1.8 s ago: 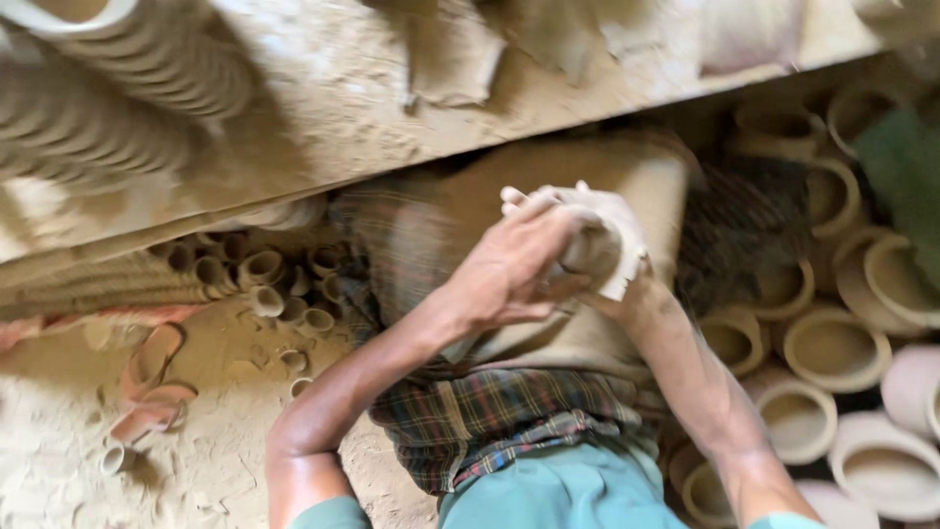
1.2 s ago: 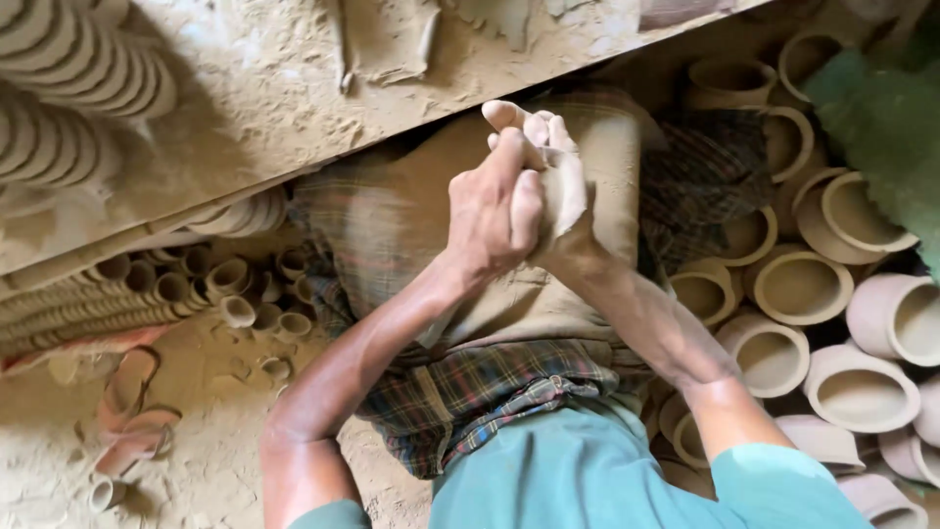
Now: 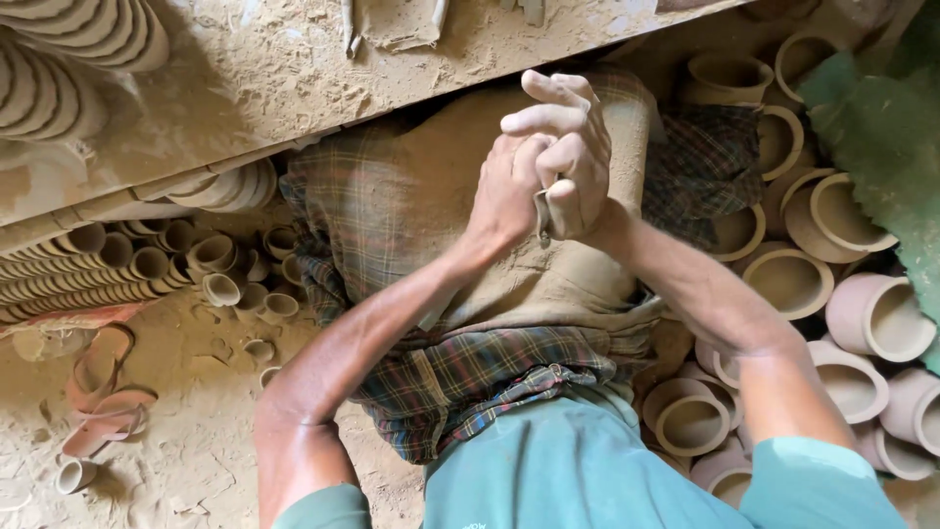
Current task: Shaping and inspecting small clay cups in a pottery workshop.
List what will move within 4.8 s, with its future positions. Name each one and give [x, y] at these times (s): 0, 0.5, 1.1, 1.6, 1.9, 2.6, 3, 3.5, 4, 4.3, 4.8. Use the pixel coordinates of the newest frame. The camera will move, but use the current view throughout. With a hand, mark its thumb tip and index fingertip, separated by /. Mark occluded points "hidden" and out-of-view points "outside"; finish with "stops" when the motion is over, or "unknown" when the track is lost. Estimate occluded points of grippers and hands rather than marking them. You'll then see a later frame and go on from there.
small ribbed clay cup: hidden [570, 172] [563, 172] [557, 172] [554, 172] hidden hidden hidden hidden hidden [510, 147]
worn piece of sandpaper: [545, 215] [597, 159] [564, 190] [572, 185] [583, 171] [584, 180] [572, 193] [595, 189] [567, 213] [602, 157] [599, 181]
left hand: [543, 151]/[547, 145] [581, 199]/[565, 133] [542, 137]/[543, 170] [549, 237]/[537, 169] [555, 156]/[549, 146] [557, 238]/[555, 161] [556, 137]/[565, 161] [577, 246]/[566, 176] [559, 159]/[555, 154] [571, 215]/[548, 142] [467, 97]/[526, 141]
right hand: [594, 121]/[551, 128] [556, 102]/[535, 127] [563, 131]/[548, 124] [562, 95]/[528, 128] [588, 99]/[549, 124] [541, 127]/[505, 155] [620, 114]/[567, 119] [518, 143]/[519, 152] [566, 172]/[566, 167] [617, 95]/[569, 117] [610, 103]/[592, 135]

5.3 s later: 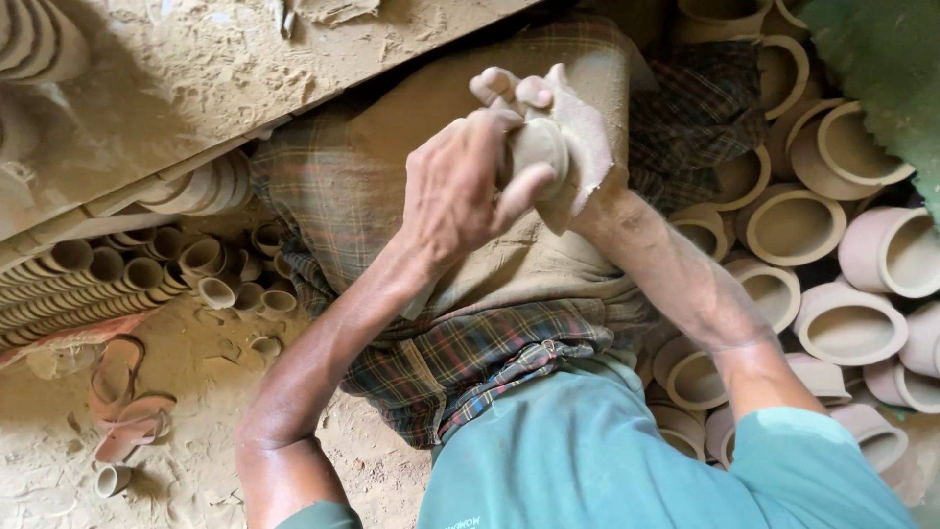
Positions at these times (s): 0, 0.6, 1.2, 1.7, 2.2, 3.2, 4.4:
small ribbed clay cup: [535, 153] hidden hidden hidden [487, 123] [553, 157] [550, 145]
worn piece of sandpaper: [583, 147] [532, 199] [587, 145] [572, 150] [586, 151] [603, 152] [593, 144]
left hand: [547, 168]/[510, 131] [544, 140]/[552, 149] [562, 170]/[544, 131] [539, 116]/[545, 128] [455, 94]/[472, 103] [563, 176]/[539, 123] [568, 179]/[536, 111]
right hand: [567, 65]/[541, 104] [565, 117]/[539, 93] [571, 59]/[528, 99] [540, 100]/[551, 75] [617, 59]/[586, 99] [637, 74]/[594, 120] [615, 116]/[551, 75]

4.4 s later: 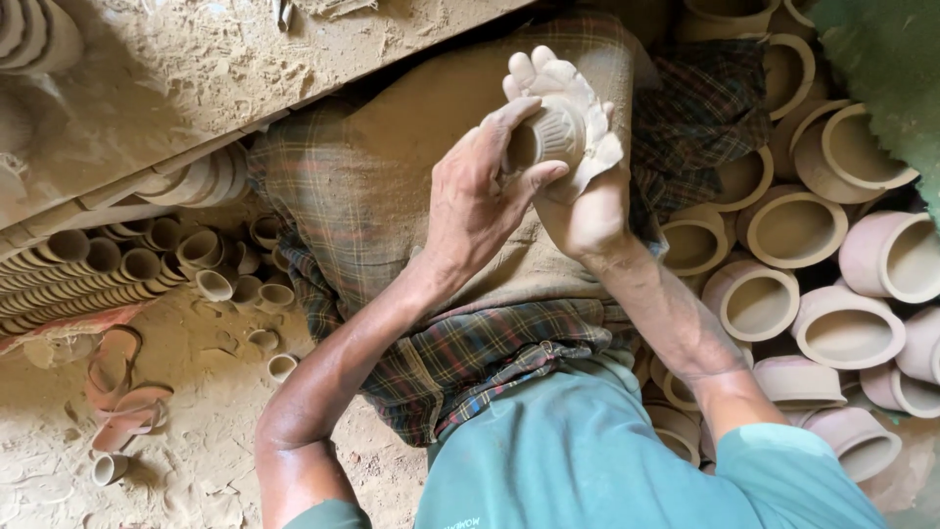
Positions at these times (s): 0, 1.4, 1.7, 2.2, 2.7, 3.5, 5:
small ribbed clay cup: [548, 137] [546, 149] [553, 154] [570, 152] [571, 162] [576, 168] [571, 171]
worn piece of sandpaper: [592, 135] [575, 144] [573, 170] [604, 153] [596, 167] [602, 176] [594, 175]
left hand: [566, 172]/[534, 100] [542, 169]/[530, 125] [563, 192]/[530, 122] [557, 192]/[525, 118] [578, 201]/[553, 126] [572, 200]/[566, 150] [579, 205]/[557, 136]
right hand: [616, 107]/[550, 63] [611, 109]/[547, 62] [589, 141]/[561, 83] [615, 130]/[618, 56] [618, 156]/[593, 83] [623, 175]/[597, 107] [617, 179]/[582, 108]

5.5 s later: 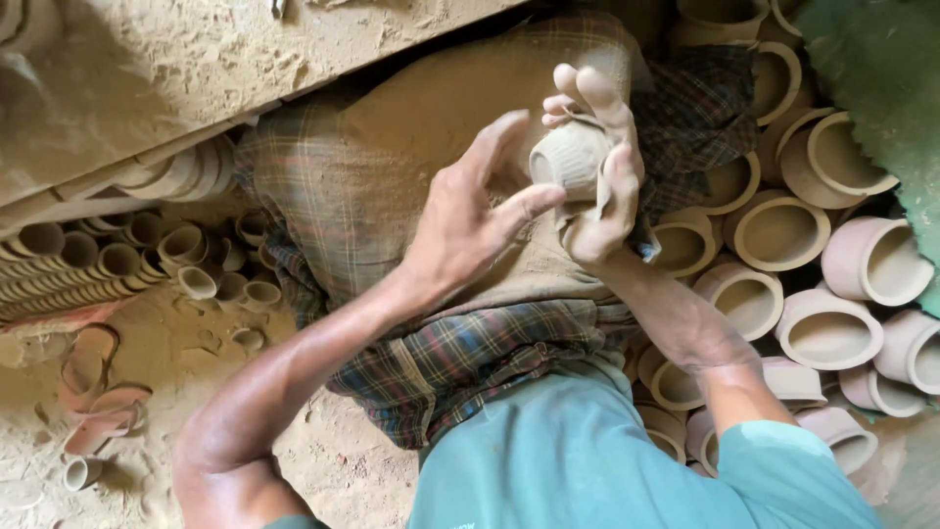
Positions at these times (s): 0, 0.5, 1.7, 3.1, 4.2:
small ribbed clay cup: [568, 160] [552, 157] [564, 169] [484, 125] [488, 122]
worn piece of sandpaper: [602, 168] [576, 168] [597, 168] [568, 138] [538, 154]
left hand: [557, 197]/[521, 113] [505, 196]/[574, 166] [566, 213]/[546, 132] [497, 170]/[472, 78] [482, 141]/[503, 118]
right hand: [629, 150]/[589, 91] [584, 132]/[531, 90] [626, 168]/[594, 100] [601, 119]/[569, 61] [568, 132]/[526, 89]

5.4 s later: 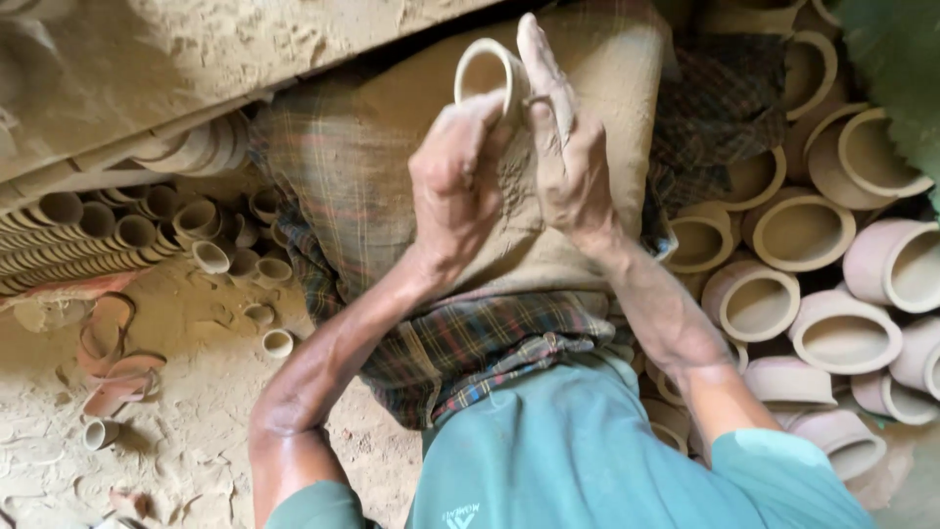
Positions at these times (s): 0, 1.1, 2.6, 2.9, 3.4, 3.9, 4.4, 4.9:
small ribbed clay cup: [491, 81] [481, 53] [484, 34] [494, 46] [481, 39] [472, 78] [475, 47] [482, 48]
worn piece of sandpaper: [552, 112] [516, 62] [520, 47] [564, 55] [506, 35] [548, 75] [502, 49] [541, 57]
left hand: [504, 118]/[518, 98] [494, 96]/[498, 72] [488, 77]/[500, 67] [497, 90]/[511, 72] [485, 86]/[496, 83] [458, 105]/[480, 85] [475, 91]/[490, 71] [490, 92]/[498, 64]
right hand: [540, 118]/[536, 52] [525, 86]/[526, 23] [537, 62]/outside [549, 49]/outside [517, 82]/[515, 16] [564, 71]/[522, 50] [519, 95]/[521, 24] [537, 52]/outside

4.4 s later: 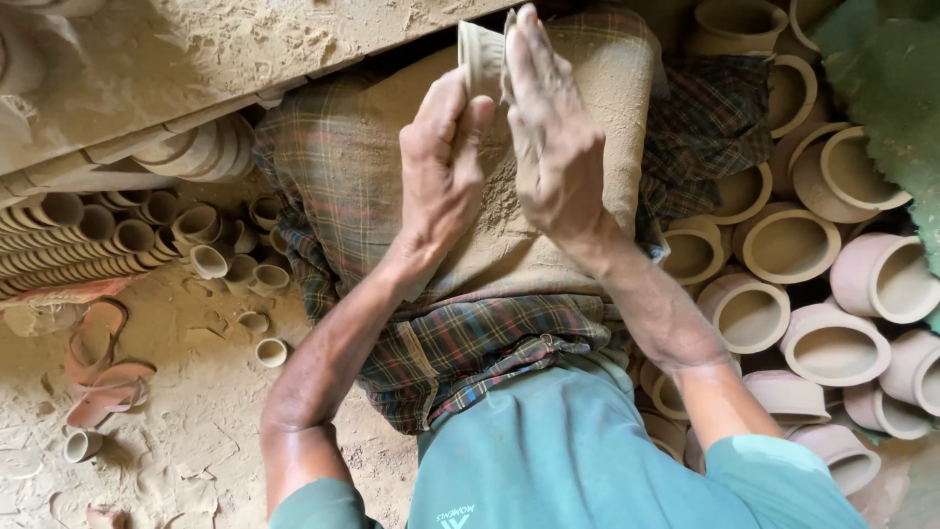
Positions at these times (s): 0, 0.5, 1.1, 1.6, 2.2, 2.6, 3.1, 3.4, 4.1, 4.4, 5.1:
small ribbed clay cup: [483, 60] [492, 59] [487, 65] [471, 45] [470, 78] [466, 59] [480, 82] [459, 83] [477, 45] [523, 98] [511, 96]
worn piece of sandpaper: [510, 62] [546, 70] [551, 73] [496, 59] [534, 83] [490, 65] [523, 52] [520, 76] [522, 84] [521, 49] [568, 66]
left hand: [483, 101]/[496, 83] [498, 101]/[506, 74] [471, 91]/[493, 86] [465, 85]/[482, 63] [460, 99]/[480, 84] [468, 94]/[481, 66] [481, 126]/[487, 90] [434, 91]/[456, 84] [492, 100]/[510, 75] [500, 137]/[536, 119] [482, 99]/[512, 87]
right hand: [525, 105]/[528, 39] [543, 66]/[520, 15] [559, 89]/[529, 44] [526, 83]/[514, 19] [545, 69]/[520, 108] [503, 104]/[501, 47] [534, 49]/[493, 36] [530, 74]/[498, 98] [555, 48]/[495, 51] [569, 66]/[509, 66] [611, 66]/[560, 44]

